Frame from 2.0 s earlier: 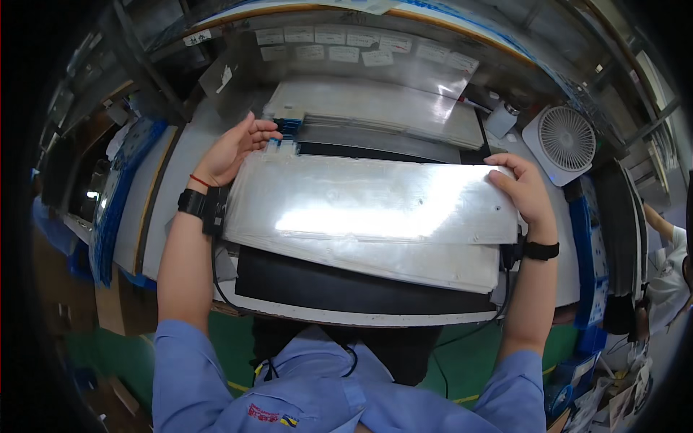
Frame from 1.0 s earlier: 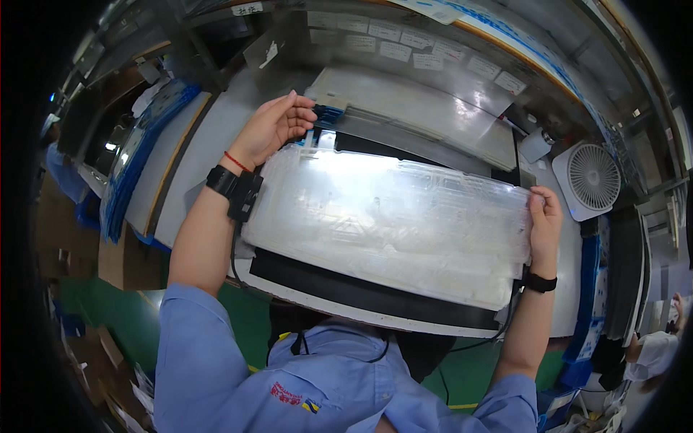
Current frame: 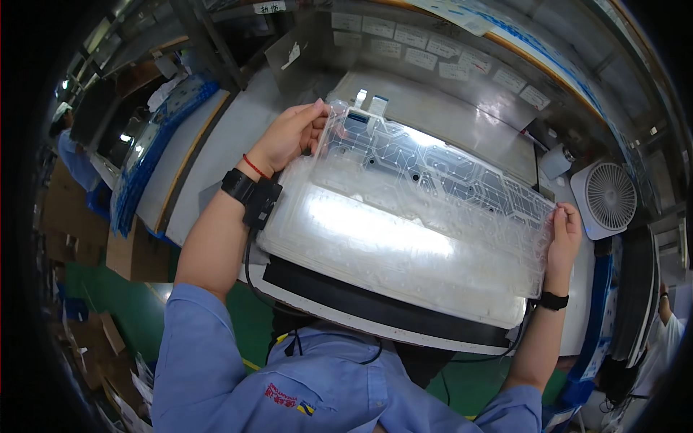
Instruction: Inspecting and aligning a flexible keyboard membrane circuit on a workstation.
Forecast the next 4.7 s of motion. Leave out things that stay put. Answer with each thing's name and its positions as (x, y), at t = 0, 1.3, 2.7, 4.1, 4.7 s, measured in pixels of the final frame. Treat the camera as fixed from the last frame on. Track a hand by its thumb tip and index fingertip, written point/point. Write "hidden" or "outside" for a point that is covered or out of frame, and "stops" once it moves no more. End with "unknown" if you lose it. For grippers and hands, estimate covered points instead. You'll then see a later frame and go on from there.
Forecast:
clear keyboard membrane sheet: (435, 189) (438, 195) (443, 163) (441, 174) (442, 153)
left hand: (319, 101)/(343, 115) (335, 125)/(344, 129) (317, 106)/(326, 113) (320, 109)/(332, 101) (315, 106)/(328, 104)

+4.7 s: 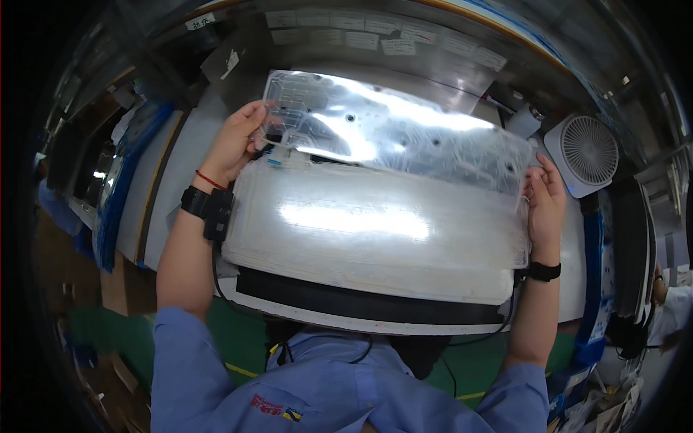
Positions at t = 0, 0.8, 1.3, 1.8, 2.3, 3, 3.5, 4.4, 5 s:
clear keyboard membrane sheet: (398, 132) (394, 101) (394, 101) hidden hidden hidden hidden hidden hidden
clear keyboard membrane sheet: (381, 219) (379, 221) (383, 213) (397, 179) (399, 137) (412, 129) (418, 134) (395, 102) (395, 102)
clear keyboard membrane sheet: hidden hidden hidden hidden (381, 223) (381, 223) (381, 223) (380, 221) (396, 197)
left hand: (262, 108)/(276, 105) (259, 106)/(273, 102) (260, 106)/(276, 102) (273, 115)/(287, 123) (264, 110)/(273, 110) (268, 86)/(278, 82) (279, 97)/(288, 95) (264, 95)/(277, 91) (273, 93)/(295, 105)
right hand: (536, 175)/(535, 156) (505, 198)/(505, 197) (516, 191)/(520, 184) (524, 181)/(525, 176) (538, 174)/(530, 173) (547, 174)/(544, 161) (543, 174)/(547, 156) (508, 196)/(506, 191) (524, 186)/(524, 180)

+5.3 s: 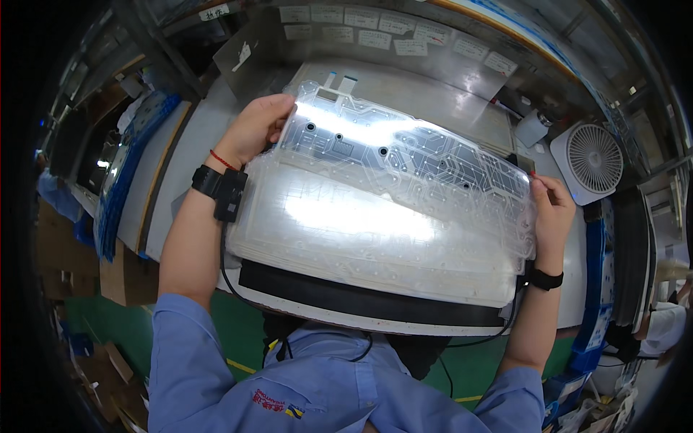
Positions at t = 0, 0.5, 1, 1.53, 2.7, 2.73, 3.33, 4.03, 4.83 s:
clear keyboard membrane sheet: (412, 168) (411, 132) (418, 138) (419, 134) (405, 101) (405, 101) hidden hidden hidden
clear keyboard membrane sheet: hidden (383, 221) (383, 221) (383, 221) (387, 216) (387, 215) (403, 180) (416, 129) (422, 134)
left hand: (290, 97)/(304, 110) (285, 94)/(293, 95) (270, 81)/(282, 85) (285, 97)/(295, 97) (277, 91)/(289, 89) (277, 92)/(289, 89) (285, 96)/(301, 105) (286, 93)/(296, 94) (288, 96)/(296, 90)
right hand: (534, 184)/(534, 178) (544, 177)/(535, 175) (557, 180)/(548, 176) (545, 179)/(548, 161) (516, 197)/(516, 188) (516, 197)/(516, 188) (532, 186)/(531, 178) (543, 178)/(535, 177) (541, 180)/(551, 159)

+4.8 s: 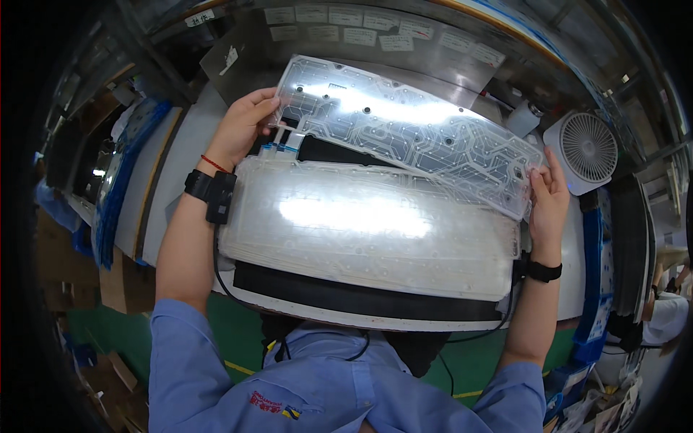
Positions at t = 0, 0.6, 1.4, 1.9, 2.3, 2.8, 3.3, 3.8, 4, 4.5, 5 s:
clear keyboard membrane sheet: (412, 130) (396, 98) hidden hidden hidden hidden hidden hidden hidden hidden hidden
clear keyboard membrane sheet: (379, 214) (379, 214) (402, 156) (403, 129) (404, 137) (409, 129) (395, 97) stops
stack of keyboard membrane sheets: (375, 224) (375, 224) (375, 224) (375, 224) (375, 224) (375, 224) (375, 224) (380, 222) (389, 200) (384, 202) (384, 202)
left hand: (277, 97)/(285, 91) (261, 90)/(271, 84) (280, 101)/(291, 106) (271, 91)/(281, 94) (250, 82)/(264, 86) (270, 98)/(279, 96) (260, 89)/(273, 84) (264, 91)/(280, 91) (277, 96)/(296, 101) (271, 94)/(288, 94) (264, 90)/(281, 90)
right hand: (534, 171)/(544, 149) (524, 172)/(521, 159) (530, 170)/(528, 165) (539, 169)/(530, 168) (555, 170)/(544, 167) (541, 168)/(543, 153) (499, 198)/(505, 205) (505, 209)/(506, 202) (511, 196)/(510, 189) (509, 186)/(507, 175) (526, 173)/(520, 168)

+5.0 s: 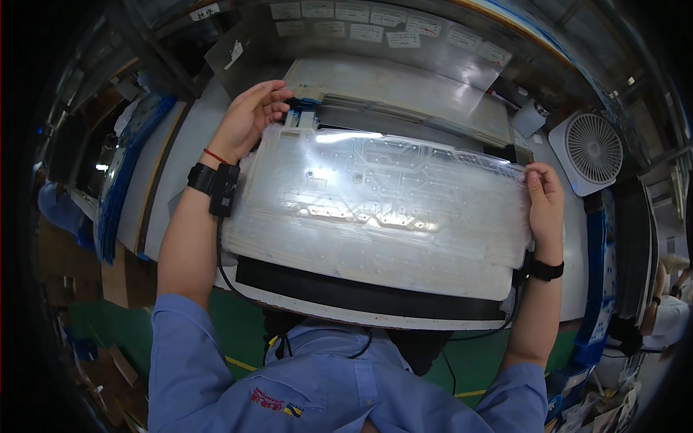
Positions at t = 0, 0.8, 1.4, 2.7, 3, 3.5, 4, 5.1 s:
clear keyboard membrane sheet: (392, 184) (406, 123) (399, 125) (398, 92) (398, 92) hidden hidden hidden
clear keyboard membrane sheet: hidden (392, 194) (392, 194) (389, 195) (392, 190) (410, 149) (410, 121) (411, 122)
left hand: (269, 84)/(286, 85) (274, 86)/(285, 88) (258, 76)/(275, 80) (261, 82)/(274, 80) (264, 83)/(281, 82) (285, 96)/(298, 97) (274, 87)/(284, 86) (275, 90)/(283, 86)
right hand: (531, 172)/(525, 167) (535, 167)/(527, 165) (551, 168)/(541, 164) (517, 181)/(513, 174) (529, 173)/(523, 167) (545, 168)/(536, 164) (542, 168)/(531, 167) (540, 169)/(539, 156)

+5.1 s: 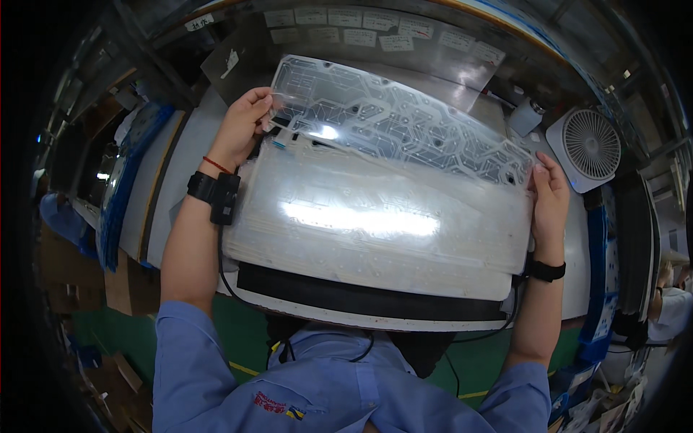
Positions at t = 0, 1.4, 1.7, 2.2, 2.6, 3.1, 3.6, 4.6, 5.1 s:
clear keyboard membrane sheet: (389, 200) (401, 119) (409, 105) (406, 129) (406, 126) (396, 96) stops
clear keyboard membrane sheet: hidden (387, 202) (387, 202) (387, 202) (387, 202) (387, 202) (392, 174) (404, 116) (401, 133)
left hand: (270, 98)/(278, 94) (268, 93)/(278, 94) (258, 90)/(268, 93) (272, 97)/(280, 96) (273, 99)/(278, 98) (260, 93)/(272, 88) (267, 93)/(286, 98) (269, 95)/(279, 97) (251, 84)/(275, 97)
right hand: (536, 167)/(535, 154) (533, 166)/(525, 168) (539, 165)/(529, 167) (533, 169)/(532, 155) (531, 169)/(533, 153) (506, 194)/(504, 178) (523, 174)/(519, 171) (537, 166)/(528, 166) (552, 163)/(531, 165)

